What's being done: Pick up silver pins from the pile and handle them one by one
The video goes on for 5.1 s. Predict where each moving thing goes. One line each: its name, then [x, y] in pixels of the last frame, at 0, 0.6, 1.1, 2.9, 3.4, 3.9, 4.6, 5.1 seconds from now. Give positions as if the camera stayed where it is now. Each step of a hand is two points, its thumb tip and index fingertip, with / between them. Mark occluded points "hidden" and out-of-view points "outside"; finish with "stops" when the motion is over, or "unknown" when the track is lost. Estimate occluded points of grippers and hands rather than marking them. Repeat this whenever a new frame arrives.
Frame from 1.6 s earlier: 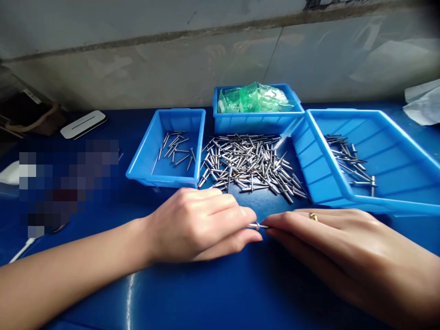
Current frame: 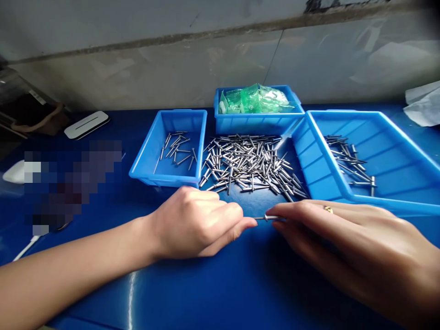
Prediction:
silver pin with collar: [266, 217] [267, 235] [262, 229] [265, 226] [263, 218] [265, 235] [257, 226] [263, 219]
left hand: [252, 211]/[223, 230] [257, 227]/[258, 235] [252, 223]/[250, 228] [250, 229]/[256, 225] [247, 216]/[228, 227] [261, 233]/[262, 235] [258, 221]/[234, 227] [251, 214]/[225, 230]
right hand: [281, 214]/[277, 243] [270, 247]/[267, 258] [267, 235]/[273, 256] unknown

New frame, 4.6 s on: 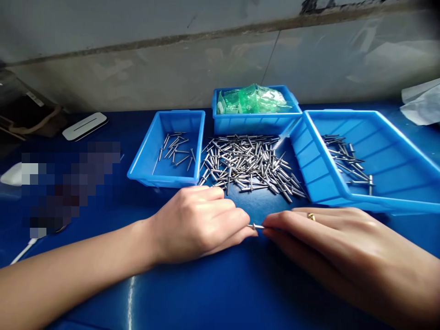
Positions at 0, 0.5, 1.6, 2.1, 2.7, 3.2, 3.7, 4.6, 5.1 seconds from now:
silver pin with collar: [256, 226] [261, 219] [255, 248] [257, 221] [256, 221] [260, 224] [261, 253] [260, 223] [267, 219]
left hand: [256, 221]/[233, 227] [249, 214]/[223, 231] [254, 228]/[256, 236] [236, 210]/[241, 224] [235, 209]/[239, 223] [256, 222]/[236, 226] [258, 237]/[255, 243] [255, 219]/[242, 230] [248, 216]/[223, 234]
right hand: [274, 220]/[278, 254] [277, 219]/[284, 246] unknown

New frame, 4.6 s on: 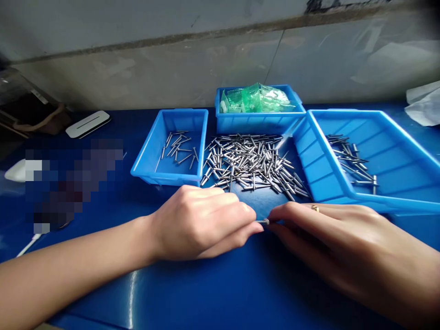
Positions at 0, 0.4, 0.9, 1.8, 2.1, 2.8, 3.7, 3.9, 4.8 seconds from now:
silver pin with collar: [264, 222] [272, 218] [268, 228] [265, 231] [258, 222] [263, 223] [269, 272] [261, 263] [263, 221]
left hand: [260, 217]/[246, 228] [252, 214]/[227, 232] [263, 224]/[233, 234] [249, 217]/[243, 229] [256, 218]/[234, 227] [254, 216]/[234, 228] [269, 252]/[262, 259] [258, 236]/[251, 251] [252, 213]/[238, 226]
right hand: [279, 219]/[285, 248] [287, 223]/[283, 239] [285, 223]/[285, 255] [278, 230]/[279, 253] [284, 219]/[287, 251] [292, 221]/[285, 245] [279, 232]/[271, 254] [277, 235]/[273, 256] [281, 219]/[290, 249]

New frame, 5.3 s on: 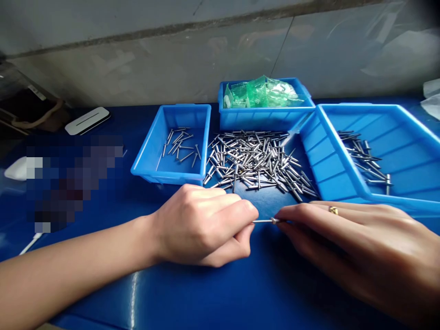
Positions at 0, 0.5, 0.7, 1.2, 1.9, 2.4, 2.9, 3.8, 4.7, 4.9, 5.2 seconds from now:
silver pin with collar: [267, 221] [266, 222] [267, 223] [265, 223] [266, 227] [267, 231] [265, 221] [266, 218] [272, 225] [268, 223] [271, 235]
left hand: [240, 209]/[236, 227] [227, 211]/[233, 231] [234, 209]/[236, 229] [231, 209]/[233, 228] [265, 225]/[264, 230] [264, 221]/[248, 229] [251, 211]/[240, 227] [263, 215]/[245, 225] [255, 216]/[250, 227] [256, 214]/[247, 225] [271, 233]/[256, 236]
right hand: [290, 221]/[295, 249] [286, 222]/[294, 249] [286, 221]/[297, 251] [288, 221]/[294, 250] [293, 226]/[289, 264] [273, 226]/[281, 253] [284, 217]/[288, 245] [304, 227]/[296, 256] [287, 224]/[294, 259] [288, 217]/[296, 252] [285, 228]/[292, 261]

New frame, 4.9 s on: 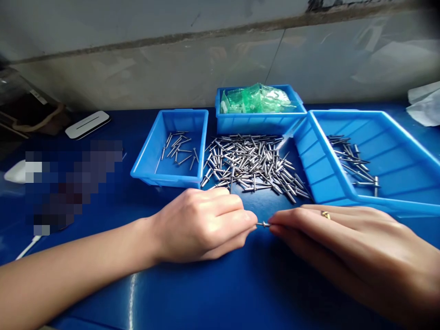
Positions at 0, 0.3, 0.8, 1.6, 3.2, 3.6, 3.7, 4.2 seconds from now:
silver pin with collar: [263, 225] [266, 236] [271, 225] hidden [249, 260] [267, 228] [266, 224] [264, 223]
left hand: [251, 216]/[243, 227] [265, 234]/[251, 237] [262, 220]/[239, 234] [268, 252]/[267, 244] [252, 228]/[249, 243] [256, 226]/[254, 223] [257, 224]/[253, 221] [259, 223]/[245, 224]
right hand: [282, 218]/[289, 253] [279, 229]/[286, 261] [291, 227]/[287, 249] [289, 231]/[273, 258] unknown

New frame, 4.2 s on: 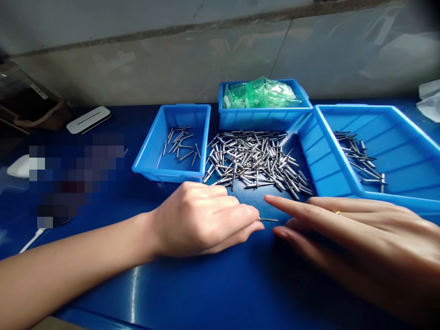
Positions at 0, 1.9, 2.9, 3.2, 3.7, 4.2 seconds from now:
silver pin with collar: [267, 219] [268, 221] [268, 222] [266, 217] [265, 232] [264, 250]
left hand: [261, 219]/[247, 220] [263, 222]/[242, 223] [258, 224]/[251, 223] [250, 210]/[239, 222] [262, 229]/[264, 230] [260, 229]/[253, 242]
right hand: [281, 223]/[257, 206] [279, 234]/[305, 259] [282, 211]/[285, 245] [303, 222]/[291, 245] [272, 255]/[272, 247] [279, 226]/[275, 245]

